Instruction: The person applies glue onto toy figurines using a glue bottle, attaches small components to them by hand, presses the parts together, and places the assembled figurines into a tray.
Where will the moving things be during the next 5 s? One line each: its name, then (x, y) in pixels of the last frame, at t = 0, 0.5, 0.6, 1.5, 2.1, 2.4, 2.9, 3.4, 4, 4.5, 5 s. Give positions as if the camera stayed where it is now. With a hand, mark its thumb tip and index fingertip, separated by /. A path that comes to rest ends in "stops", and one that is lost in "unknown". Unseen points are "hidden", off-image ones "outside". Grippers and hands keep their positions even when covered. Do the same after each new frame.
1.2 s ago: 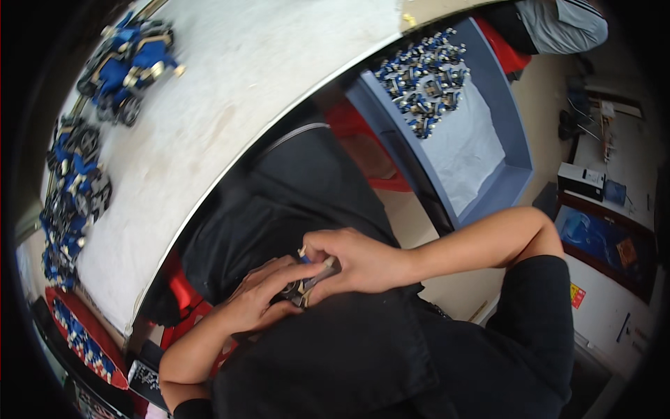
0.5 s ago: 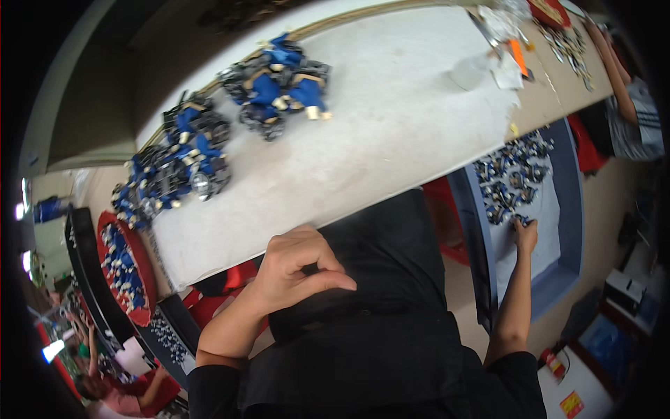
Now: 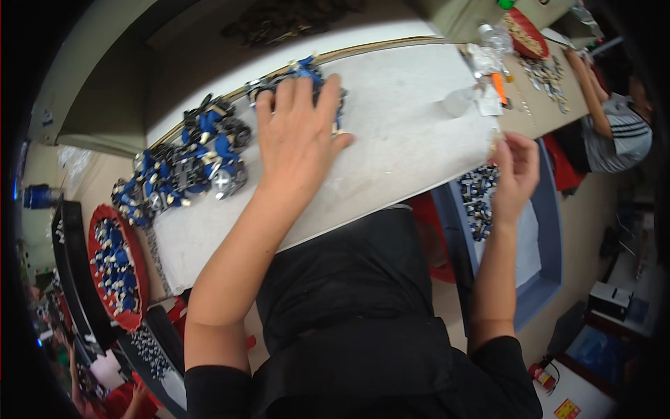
toy motorcycle with blue rider: (333, 109) (336, 102) (337, 104) (314, 171) (323, 179) (331, 183) (332, 185) hidden hidden (332, 184) hidden
translucent glue bottle with needle tip: (459, 102) (469, 101) (475, 103) (452, 213) (390, 236) (384, 239) stops
left hand: (348, 137)/(338, 81) (336, 119)/(363, 98) (335, 120)/(365, 103) (324, 204)/(306, 152) (320, 203)/(312, 167) (325, 208)/(316, 169) (325, 209)/(316, 173) unknown
right hand: (501, 145)/(508, 138) (459, 106)/(474, 90) (462, 107)/(476, 96) (449, 224)/(469, 207) (374, 248)/(409, 226) (368, 252)/(403, 232) (366, 254)/(399, 232) (365, 254)/(397, 232) (367, 251)/(399, 231) (369, 252)/(405, 232) (370, 256)/(405, 236)

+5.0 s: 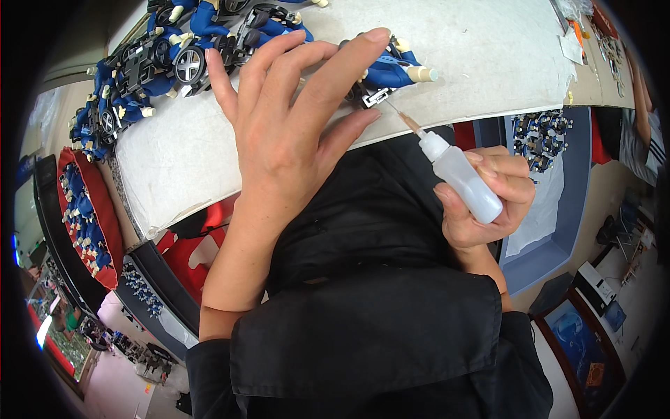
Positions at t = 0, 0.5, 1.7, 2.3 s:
right hand: (421, 188)/(487, 173) (411, 186)/(473, 167) (411, 187)/(474, 169) (416, 180)/(477, 164)

